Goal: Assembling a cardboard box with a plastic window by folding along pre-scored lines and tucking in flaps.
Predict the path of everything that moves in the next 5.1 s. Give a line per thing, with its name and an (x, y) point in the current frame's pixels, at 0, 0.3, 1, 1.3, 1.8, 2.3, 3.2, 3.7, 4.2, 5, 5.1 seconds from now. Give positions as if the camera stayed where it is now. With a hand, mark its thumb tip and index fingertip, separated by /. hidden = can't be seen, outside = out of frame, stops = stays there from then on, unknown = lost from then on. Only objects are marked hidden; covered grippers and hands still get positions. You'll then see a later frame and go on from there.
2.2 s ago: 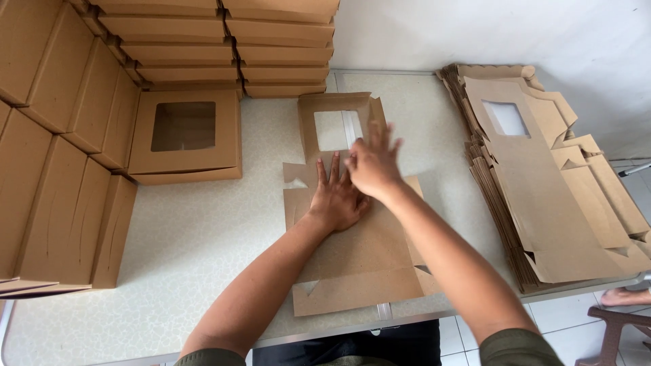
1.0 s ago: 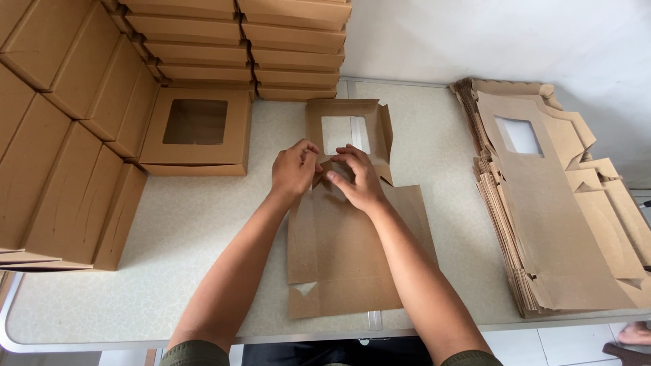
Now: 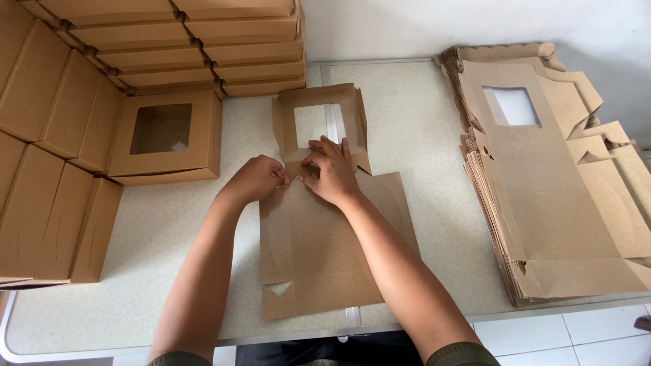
left hand: (288, 182)/(287, 184) (286, 172)/(285, 173) (251, 184)/(251, 187) (288, 213)/(293, 214) (298, 227)/(298, 222) (289, 248)/(294, 245) (287, 222)/(288, 220) (289, 217)/(290, 217) (287, 199)/(288, 197) (286, 192)/(286, 191) (286, 193)/(285, 193)
right hand: (303, 177)/(304, 167) (303, 178)/(304, 166) (303, 177)/(304, 167) (307, 174)/(305, 166) (306, 198)/(309, 200) (306, 204)/(312, 204) (302, 200)/(314, 202) (302, 199)/(315, 203) (304, 199)/(314, 202) (388, 180)/(397, 179) (411, 188)/(421, 191)

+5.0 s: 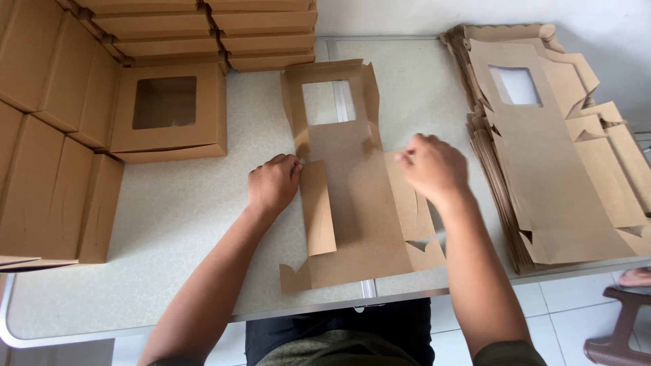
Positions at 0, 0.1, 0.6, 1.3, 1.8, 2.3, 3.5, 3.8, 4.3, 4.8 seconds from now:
brown cardboard box blank with plastic window: (348, 175) (347, 176) (339, 181) (330, 177) (330, 175) (331, 173) (325, 175) stops
left hand: (296, 170)/(295, 170) (297, 171)/(295, 171) (341, 215)/(350, 196) (348, 226)/(359, 205) (347, 224)/(360, 202) (346, 225)/(360, 202) (342, 220)/(355, 196) (342, 221)/(355, 195) (353, 243)/(359, 192) (353, 244)/(360, 192)
right hand: (403, 157)/(410, 156) (424, 165)/(432, 168) (370, 198)/(369, 197) (384, 223)/(384, 223) (379, 193)/(378, 193) (371, 161)/(371, 162) (424, 248)/(417, 257) (385, 274)/(388, 280) (395, 268)/(397, 273) (401, 252)/(400, 254)

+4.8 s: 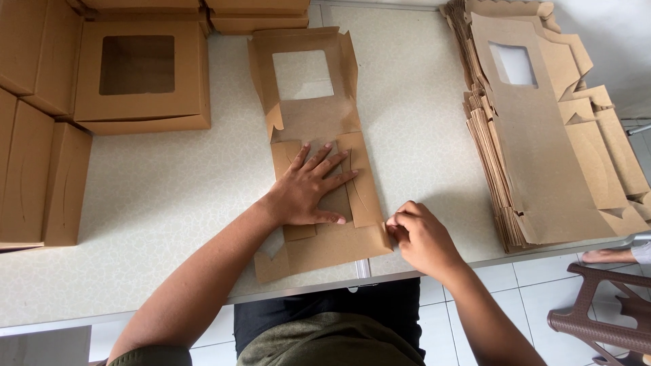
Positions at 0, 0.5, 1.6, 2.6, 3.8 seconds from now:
left hand: (348, 225)/(355, 172) (348, 225)/(355, 172) (292, 143)/(320, 132) (289, 252)/(293, 263) (290, 244)/(294, 249)
right hand: (395, 232)/(394, 235) (386, 240)/(391, 244) (274, 283)/(266, 272) (309, 260)/(308, 242) (312, 247)/(318, 246)

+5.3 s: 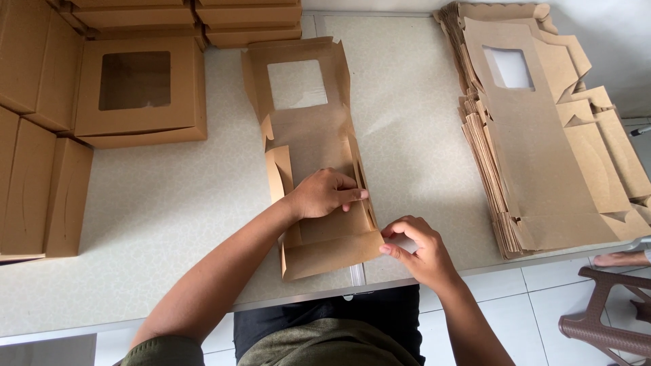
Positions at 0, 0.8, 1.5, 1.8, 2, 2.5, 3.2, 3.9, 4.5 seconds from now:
left hand: (363, 192)/(351, 210) (365, 196)/(354, 208) (364, 189)/(340, 202) (355, 171)/(356, 186) (343, 157)/(351, 169) (308, 182)/(298, 193) (307, 203)/(287, 200) (311, 213)/(293, 209) (309, 211)/(292, 212)
right hand: (379, 246)/(384, 237) (371, 218)/(379, 208) (277, 262)/(290, 257) (284, 263)/(286, 237) (284, 260)/(287, 245) (276, 259)/(287, 236) (282, 246)/(305, 229) (380, 221)/(399, 208) (376, 228)/(374, 223)

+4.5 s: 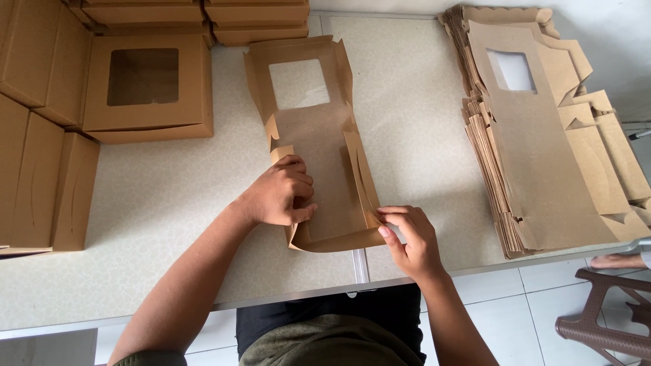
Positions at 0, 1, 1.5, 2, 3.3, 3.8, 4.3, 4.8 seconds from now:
left hand: (314, 209)/(297, 210) (312, 210)/(294, 210) (312, 209)/(294, 210) (307, 202)/(293, 194) (304, 201)/(290, 196) stops
right hand: (381, 226)/(379, 222) (373, 225)/(371, 226) (383, 216)/(381, 215) (384, 195)/(370, 179) (364, 222)/(366, 213) (361, 225)/(344, 195) (365, 234)/(369, 228) (375, 228)/(368, 216)

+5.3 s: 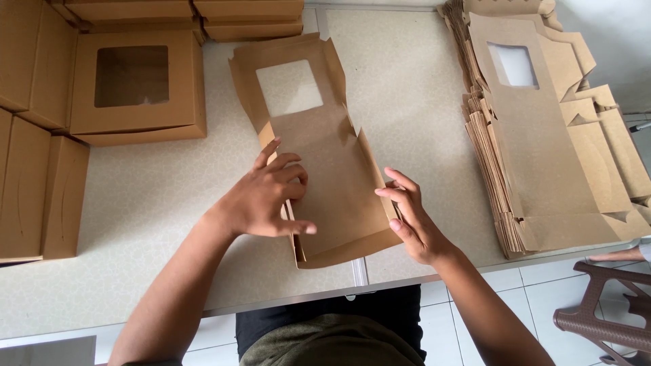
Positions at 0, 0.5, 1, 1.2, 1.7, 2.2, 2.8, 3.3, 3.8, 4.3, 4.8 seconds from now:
brown cardboard box blank with plastic window: (313, 155) (312, 157) (293, 164) (278, 166) (279, 165) (279, 164) (297, 159) (311, 158) (305, 157) stops
left hand: (313, 228)/(289, 210) (321, 250)/(299, 220) (332, 251)/(326, 233) (329, 240)/(337, 234) (333, 248)/(331, 243) (334, 243)/(334, 242) (285, 155)/(277, 164) (314, 243)/(310, 196) (309, 260)/(306, 202) (312, 259)/(289, 238) (326, 251)/(316, 244)
right hand: (391, 219)/(376, 191) (394, 217)/(400, 207) (372, 230)/(374, 227) (351, 242)/(353, 236) (356, 237)/(356, 233) (343, 221)/(351, 195) (390, 194)/(381, 172) (404, 196)/(388, 161) (368, 142)/(364, 114) (357, 160)/(347, 130) (348, 172)/(346, 157)

